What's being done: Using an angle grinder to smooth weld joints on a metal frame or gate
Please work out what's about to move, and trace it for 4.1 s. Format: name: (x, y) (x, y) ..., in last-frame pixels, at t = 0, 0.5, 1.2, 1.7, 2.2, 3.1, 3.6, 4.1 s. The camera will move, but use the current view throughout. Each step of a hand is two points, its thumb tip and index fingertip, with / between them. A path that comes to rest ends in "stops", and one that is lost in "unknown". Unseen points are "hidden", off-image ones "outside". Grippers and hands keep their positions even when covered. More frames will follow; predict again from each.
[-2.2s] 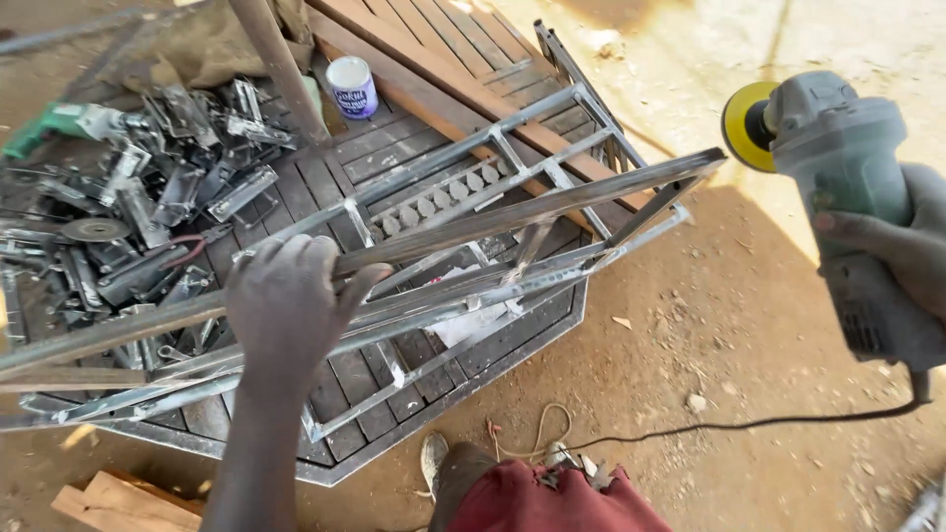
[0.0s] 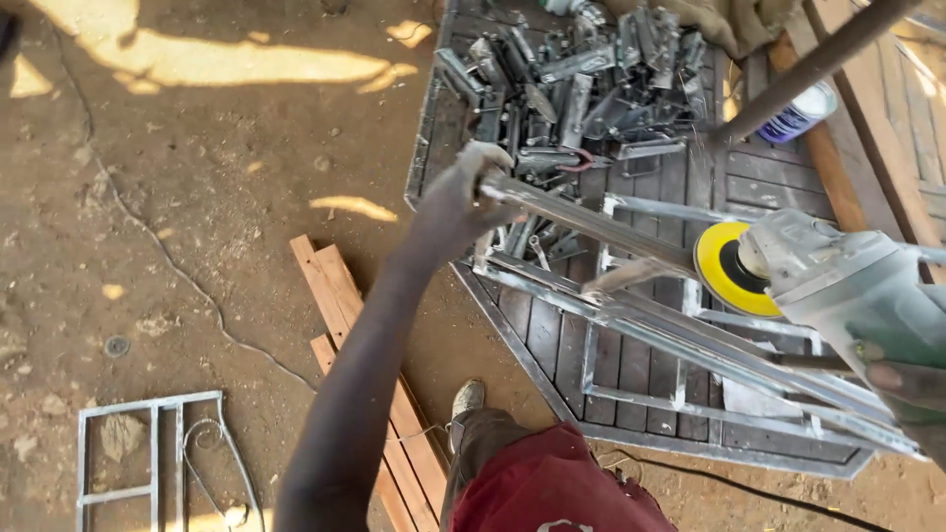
angle grinder with yellow disc: hidden hidden (705, 208) (659, 217) (670, 231) (719, 269) (853, 346) outside
long welded metal frame with crossbars: (695, 318) (639, 303) (621, 289) (624, 295) (600, 296) (637, 290) (716, 313) (745, 321)
left hand: (524, 218)/(512, 177) (521, 211)/(502, 223) (525, 212)/(525, 218) (527, 218)/(528, 212) (519, 222)/(501, 232) (522, 218)/(521, 227) (505, 237)/(510, 233) (494, 190)/(500, 169)

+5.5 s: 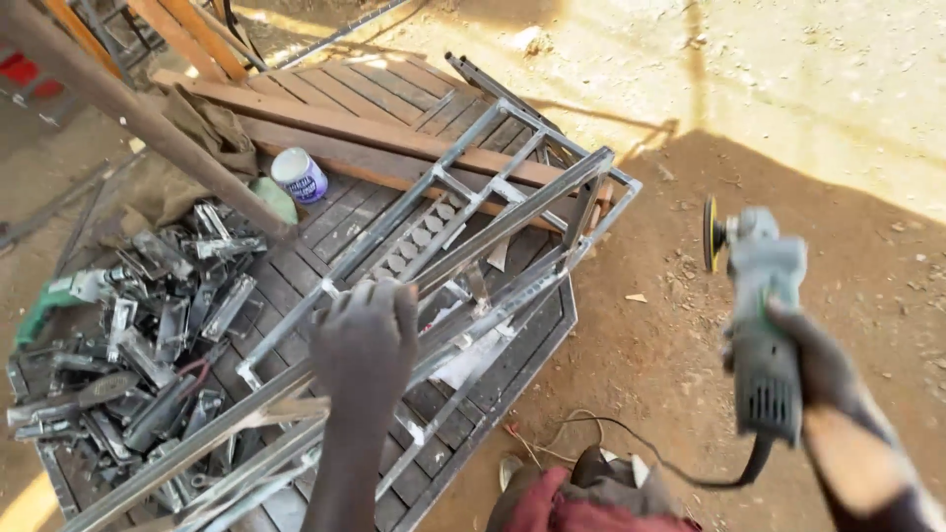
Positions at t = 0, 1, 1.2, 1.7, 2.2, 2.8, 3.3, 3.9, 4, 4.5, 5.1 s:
angle grinder with yellow disc: (764, 303) (678, 206) (686, 196) (690, 190) (672, 199) (690, 197) (681, 209) (645, 280) (637, 281) (642, 276) (652, 271)
long welded metal frame with crossbars: (370, 362) (457, 298) (463, 293) (472, 288) (466, 291) (479, 297) (483, 292) (488, 259) (488, 257) (520, 228) (513, 241)
left hand: (398, 283)/(396, 310) (490, 168)/(488, 216) (485, 167)/(485, 216) (485, 167)/(494, 210) (485, 174)/(498, 217) (507, 176)/(504, 228) (508, 173)/(503, 226) (486, 196)/(494, 236) (484, 200)/(497, 238) (512, 174)/(523, 220) (510, 187)/(521, 231)
right hand: (767, 307)/(744, 312) (696, 227)/(658, 223) (705, 220)/(671, 217) (706, 219)/(680, 212) (689, 231)/(667, 219) (712, 209)/(673, 210) (700, 227)/(672, 226) (646, 279)/(633, 290) (639, 280)/(627, 291) (642, 276)/(629, 284) (651, 278)/(642, 281)

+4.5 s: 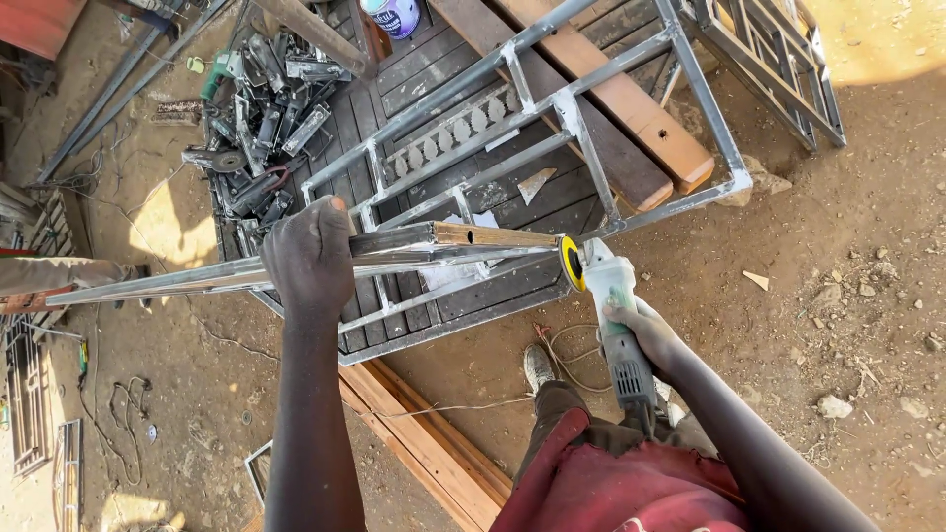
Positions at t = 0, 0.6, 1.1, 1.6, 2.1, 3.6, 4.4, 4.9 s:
angle grinder with yellow disc: (613, 307) (616, 312) (607, 314) (591, 302) (567, 301) (558, 308) (554, 342) (564, 330)
long welded metal frame with crossbars: (296, 266) (292, 272) (280, 277) (263, 276) (257, 294) (258, 297) (248, 318) (259, 316)
left hand: (330, 196)/(337, 246) (332, 206)/(341, 252) (331, 197)/(336, 238) (332, 176)/(353, 202) (330, 176)/(353, 223) (336, 184)/(358, 223) (334, 216)/(355, 254) (340, 211)/(361, 245)
right hand: (600, 311)/(602, 305) (599, 321)/(607, 313) (588, 336)/(592, 316) (578, 321)/(581, 306) (557, 337)/(552, 296) (539, 350)/(541, 302) (540, 379)/(533, 338) (547, 367)/(547, 327)

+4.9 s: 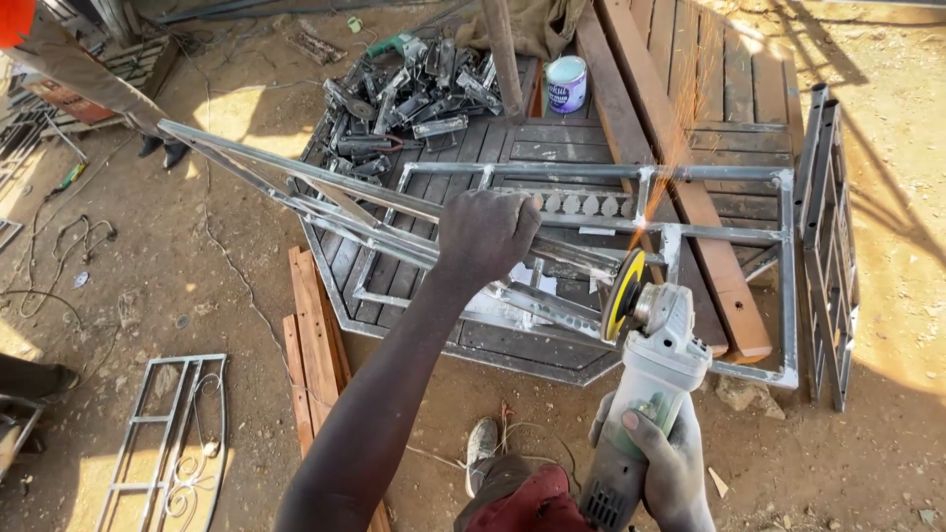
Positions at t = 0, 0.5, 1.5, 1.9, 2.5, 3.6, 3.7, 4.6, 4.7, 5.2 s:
angle grinder with yellow disc: (650, 396) (650, 403) (651, 413) (652, 406) (660, 400) (686, 423) (684, 423) (709, 423) (722, 411) (778, 338)
long welded metal frame with crossbars: (406, 233) (407, 238) (412, 235) (411, 234) (418, 234) (393, 243) (390, 246) (381, 248) (379, 252) (372, 263)
left hand: (533, 199)/(515, 233) (534, 199)/(516, 236) (535, 203)/(516, 237) (531, 204)/(513, 240) (532, 207)/(511, 242) (527, 224)/(513, 260) (528, 226)/(513, 261) (526, 235)/(519, 264) (525, 234)/(515, 265) (496, 230)/(506, 243)
right hand: (626, 417)/(628, 387) (621, 424)/(629, 388) (623, 431)/(639, 395) (628, 428)/(643, 394) (638, 428)/(648, 392) (657, 492)/(729, 452) (653, 494)/(725, 444) (668, 476)/(719, 437) (677, 459)/(735, 430) (749, 398)/(816, 361)

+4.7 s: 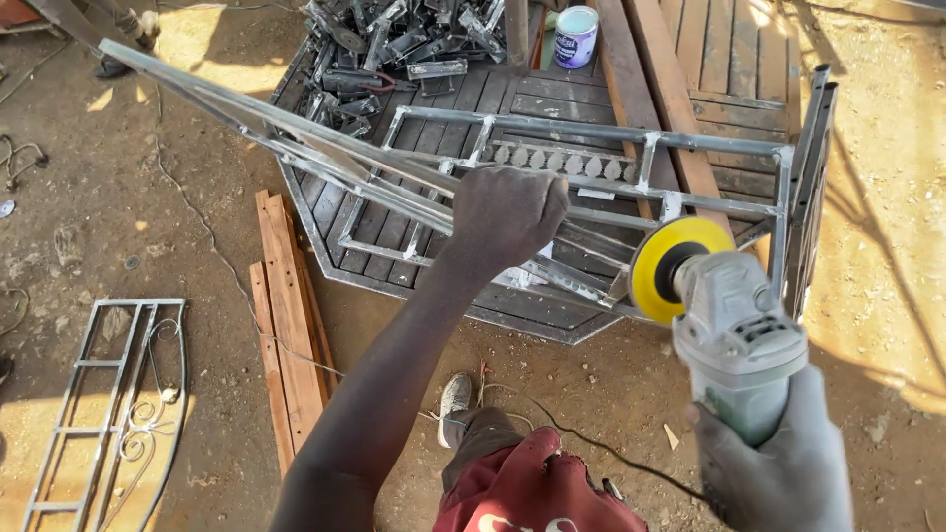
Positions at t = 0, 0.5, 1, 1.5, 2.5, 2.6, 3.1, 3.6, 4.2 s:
angle grinder with yellow disc: (742, 366) (803, 299) (818, 301) (736, 352) (706, 344) (718, 339) (711, 356) (793, 302) (798, 271)
long welded metal frame with crossbars: (396, 185) (392, 196) (395, 177) (406, 172) (421, 161) (426, 159) (437, 155) (419, 161) (406, 167)
left hand: (561, 176)/(541, 211) (545, 165)/(541, 185) (551, 155)/(534, 182) (561, 138)/(540, 172) (566, 110)/(544, 153) (568, 111)/(541, 153) (569, 113)/(538, 159) (549, 127)/(524, 171) (543, 136)/(526, 175)
right hand: (694, 410)/(751, 385) (768, 355)/(836, 322) (773, 358)/(844, 338) (698, 393)/(739, 345) (676, 392)/(727, 338) (683, 375)/(722, 326) (689, 393)/(697, 337) (755, 352)/(812, 332) (758, 329)/(837, 301)

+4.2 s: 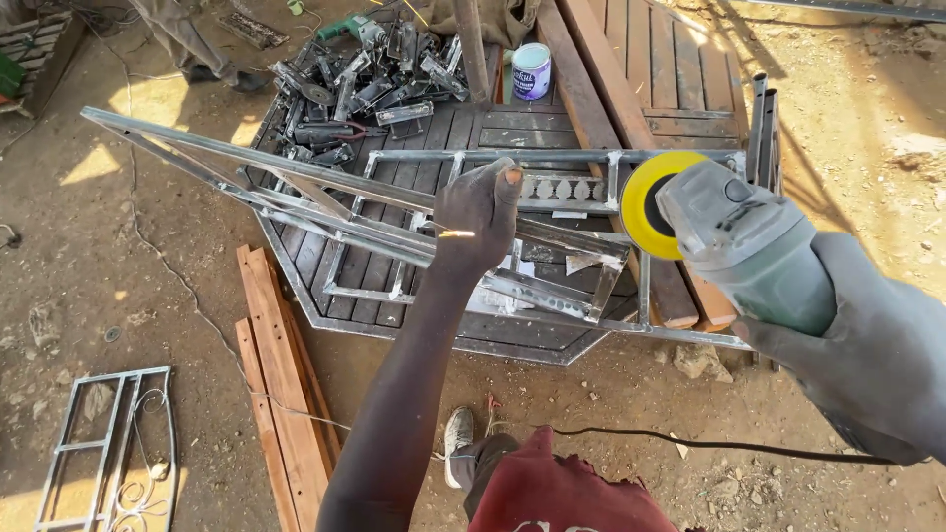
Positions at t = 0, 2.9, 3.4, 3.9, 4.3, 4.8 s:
angle grinder with yellow disc: (769, 273) hidden (374, 249) (347, 205) (341, 209) (361, 262)
long welded metal frame with crossbars: (387, 219) (396, 171) (430, 191) (432, 186) (428, 184) (391, 182)
left hand: (512, 177)/(502, 212) (292, 68)/(292, 89) (307, 67)/(292, 80) (309, 66)/(299, 82) (311, 62)/(300, 84) (290, 57)/(292, 83)

